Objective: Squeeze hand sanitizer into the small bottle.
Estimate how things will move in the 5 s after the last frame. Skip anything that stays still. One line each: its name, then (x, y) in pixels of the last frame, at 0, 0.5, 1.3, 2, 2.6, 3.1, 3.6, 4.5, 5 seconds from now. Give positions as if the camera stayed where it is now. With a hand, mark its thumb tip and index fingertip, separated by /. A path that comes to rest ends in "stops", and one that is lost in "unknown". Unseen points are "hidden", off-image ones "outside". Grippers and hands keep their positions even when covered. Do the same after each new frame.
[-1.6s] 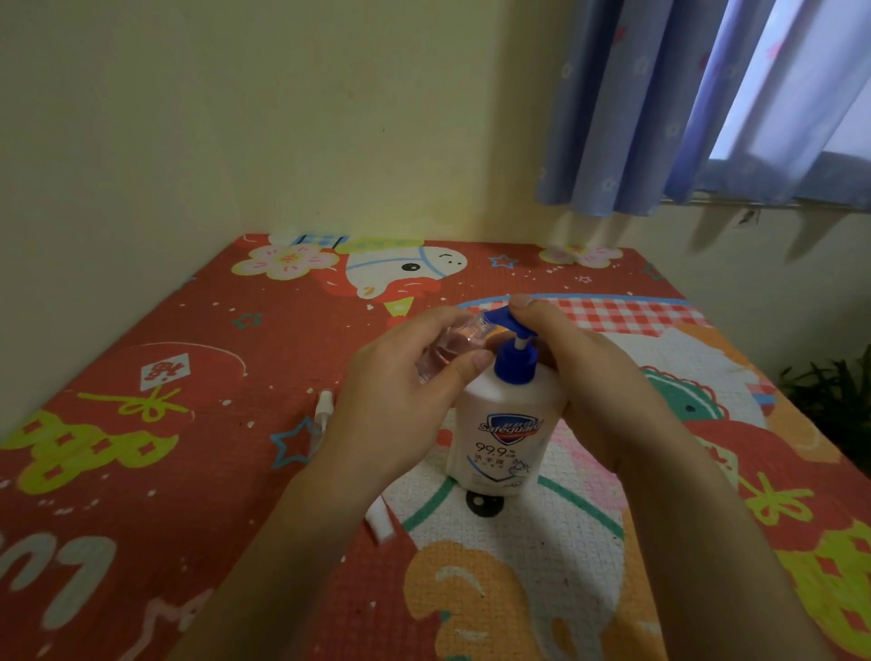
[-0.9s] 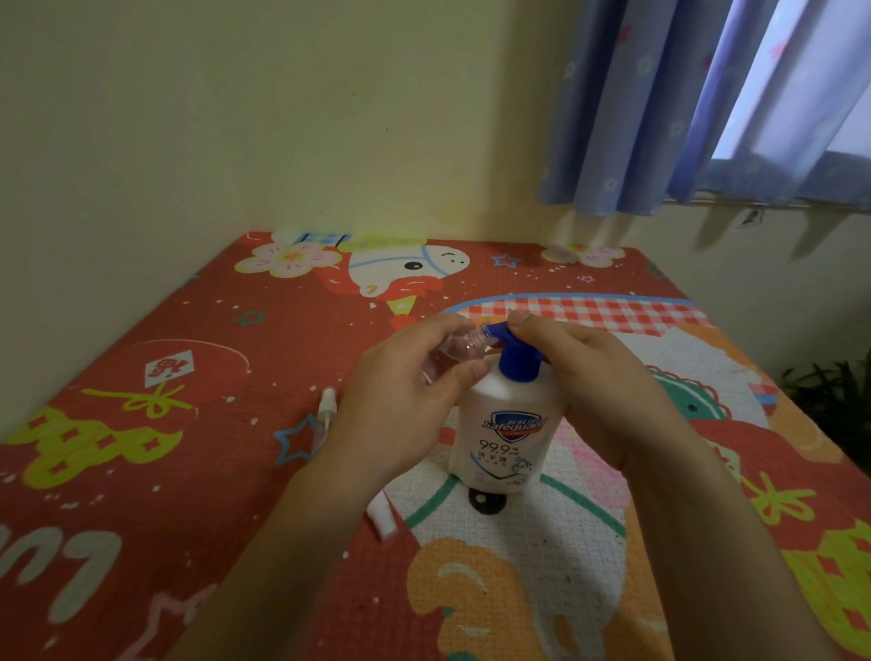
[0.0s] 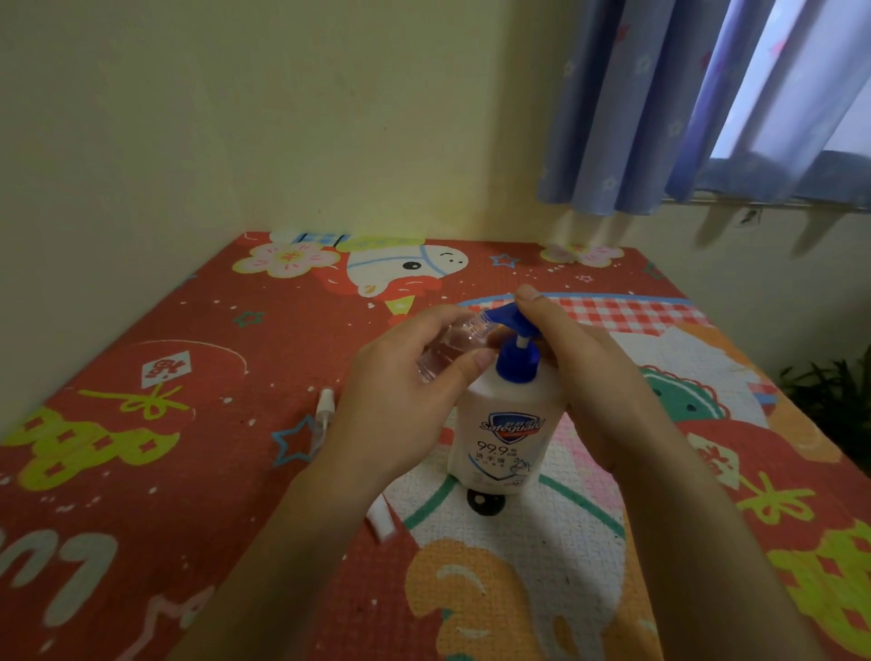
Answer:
left hand: (493, 347)/(495, 312) (491, 351)/(493, 318) (487, 360)/(490, 334) (494, 350)/(497, 319) (490, 353)/(492, 321) (488, 359)/(490, 330) (485, 360)/(489, 335) (490, 351)/(488, 317) (488, 357)/(486, 325)
right hand: (511, 291)/(478, 328) (507, 302)/(482, 340) (504, 312)/(485, 349) (506, 297)/(477, 334) (505, 303)/(480, 336) (508, 307)/(483, 348) (505, 312)/(487, 347) (507, 298)/(476, 341) (504, 306)/(482, 350)

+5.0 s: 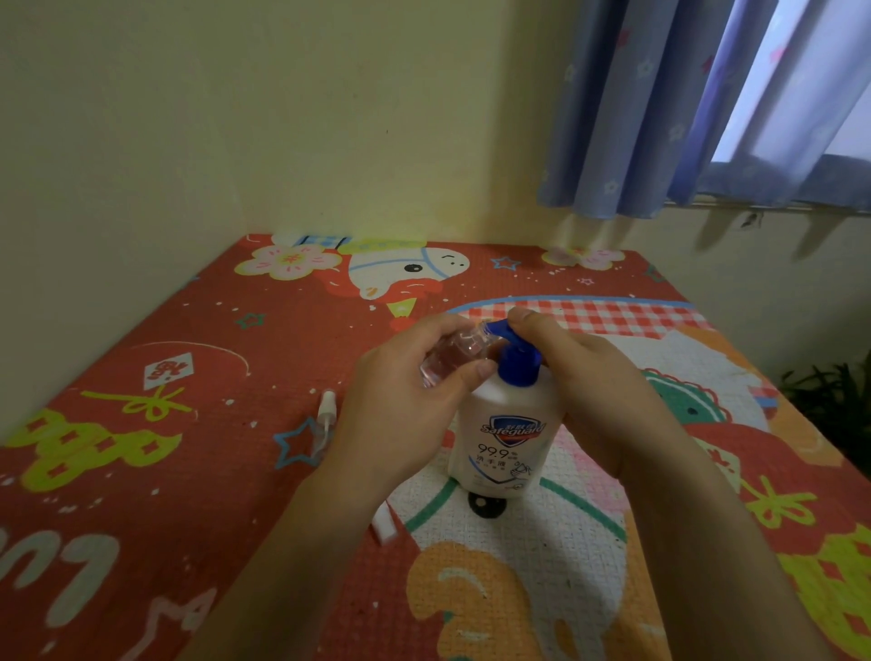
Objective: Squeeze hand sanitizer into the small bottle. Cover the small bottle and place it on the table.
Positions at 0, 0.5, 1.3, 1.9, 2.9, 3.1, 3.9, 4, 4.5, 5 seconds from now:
small clear bottle: (455, 354) (452, 357) (456, 349) (455, 352) (452, 349) (451, 349) (389, 343) (374, 343) (315, 353) (287, 371)
left hand: (490, 360)/(488, 328) (488, 364)/(490, 335) (490, 355)/(487, 320) (490, 358)/(485, 324) (488, 351)/(486, 319) (485, 351)/(482, 322) (420, 339)/(413, 319) (406, 340)/(395, 319) (344, 350)/(327, 330) (316, 371)/(299, 349)
right hand: (506, 310)/(484, 353) (509, 316)/(485, 356) (515, 298)/(478, 346) (509, 306)/(484, 351) (520, 286)/(479, 341) (524, 283)/(479, 342) (498, 305)/(517, 280) (494, 310)/(502, 294) (389, 401)/(379, 380) (397, 430)/(389, 423)

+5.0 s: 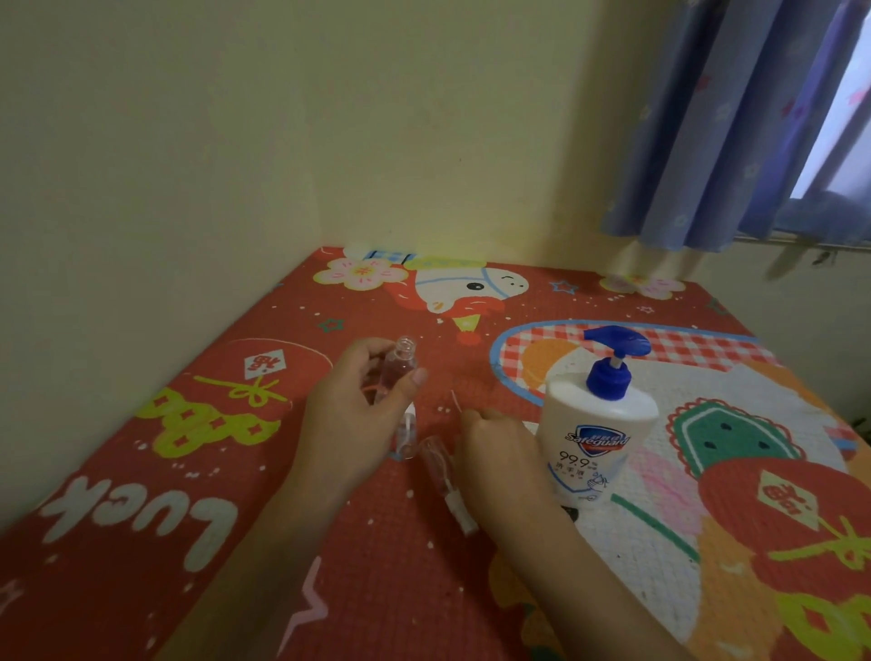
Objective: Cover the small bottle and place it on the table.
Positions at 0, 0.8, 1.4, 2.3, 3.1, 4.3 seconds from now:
small clear bottle: (396, 369) (379, 388) (379, 393) (408, 410) (421, 418) (421, 418)
white spray cap with tube: hidden (451, 395) (461, 351) (442, 372) (455, 378) (452, 378)
left hand: (420, 372)/(407, 351) (404, 387)/(391, 368) (404, 391)/(392, 371) (435, 412)/(430, 387) (448, 419)/(446, 382) (453, 419)/(448, 397)
right hand: (476, 433)/(467, 427) (447, 394)/(447, 366) (466, 341)/(456, 326) (442, 375)/(427, 334) (430, 373)/(459, 391) (424, 380)/(443, 378)

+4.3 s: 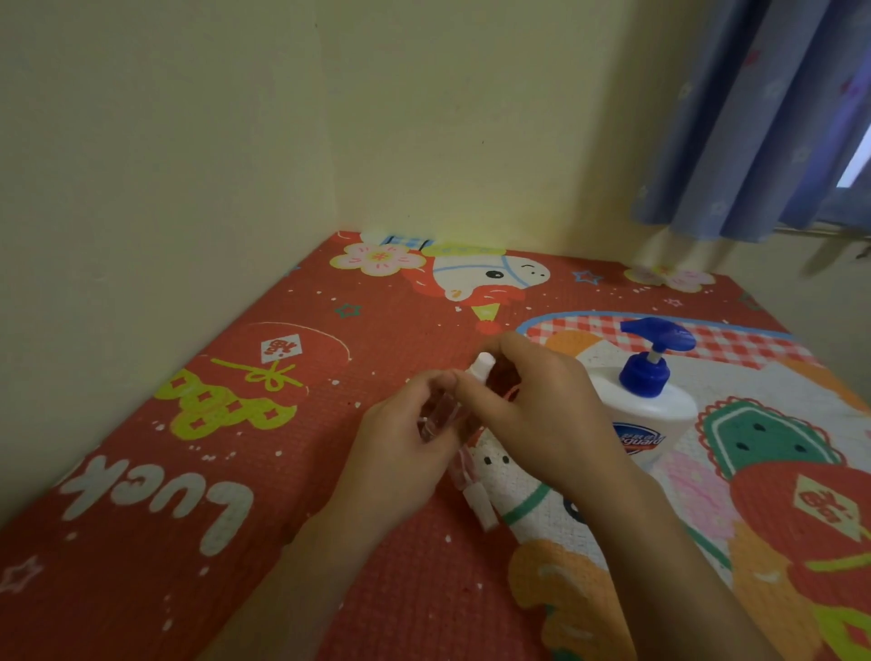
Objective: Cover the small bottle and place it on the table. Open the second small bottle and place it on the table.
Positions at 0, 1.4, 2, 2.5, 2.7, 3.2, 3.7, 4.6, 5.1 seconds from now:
small clear bottle: (444, 409) (448, 408) (440, 408) (445, 409) (445, 410) (435, 402) (452, 393) (451, 401) (451, 401)
white spray cap with tube: (479, 368) (479, 368) (468, 370) (477, 369) (479, 368) (460, 359) (463, 357) (456, 371) (456, 371)
white spray cap with tube: (480, 506) (480, 506) (480, 506) (480, 506) (480, 506) (480, 506) (480, 506) (480, 506) (479, 475)
left hand: (477, 410)/(473, 387) (475, 408)/(471, 385) (475, 402)/(468, 383) (475, 411)/(472, 389) (475, 407)/(462, 384) (459, 395)/(447, 367) (388, 368)/(402, 381) (392, 362)/(403, 389) (410, 377)/(421, 393)
right hand: (449, 370)/(468, 368) (462, 372)/(464, 361) (469, 380)/(451, 337) (459, 372)/(472, 388) (457, 369)/(472, 387) (443, 369)/(455, 387) (463, 344)/(478, 388) (457, 391)/(475, 410) (448, 455)/(475, 458)

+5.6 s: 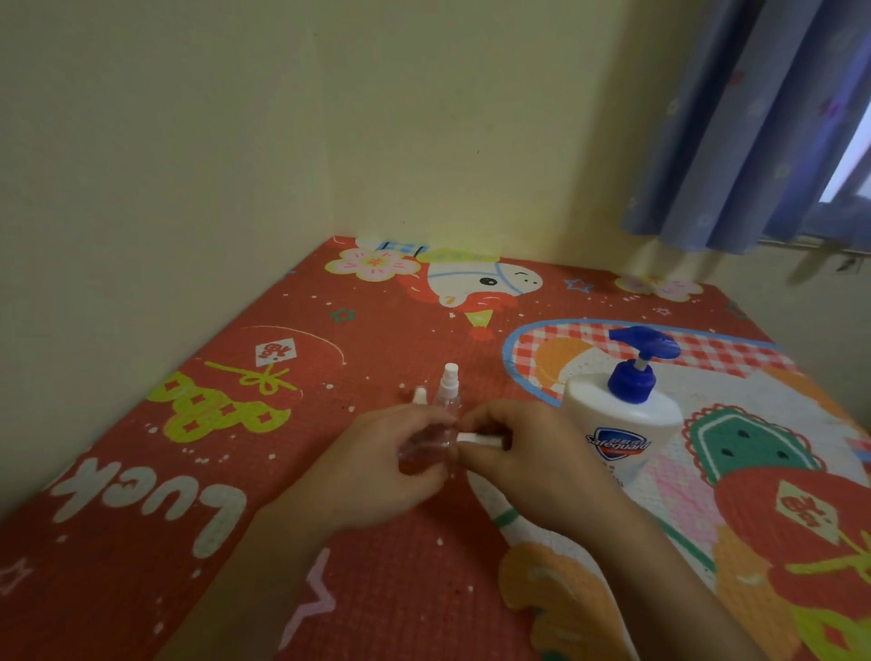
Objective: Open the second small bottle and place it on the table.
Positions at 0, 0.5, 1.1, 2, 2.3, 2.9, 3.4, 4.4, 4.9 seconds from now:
small clear bottle: (426, 444) (428, 448) (426, 443) (423, 439) (422, 436) (423, 435) (402, 413) (397, 392) (413, 395)
white spray cap with tube: (479, 442) (468, 443) (472, 437) (474, 428) (475, 424) (477, 421) (511, 401) (485, 414) (472, 429)
left hand: (447, 462)/(462, 421) (450, 471)/(441, 445) (446, 461)/(443, 437) (448, 457)/(444, 426) (448, 453)/(441, 426) (447, 453)/(440, 424) (429, 421)/(413, 407) (425, 406)/(413, 379) (446, 418)/(420, 378)
right hand: (451, 440)/(451, 431) (459, 415)/(460, 451) (449, 415)/(452, 386) (451, 403)/(450, 429) (461, 439)/(449, 414) (460, 425)/(452, 413) (491, 395)/(490, 383) (484, 399)/(487, 384) (470, 425)/(481, 437)

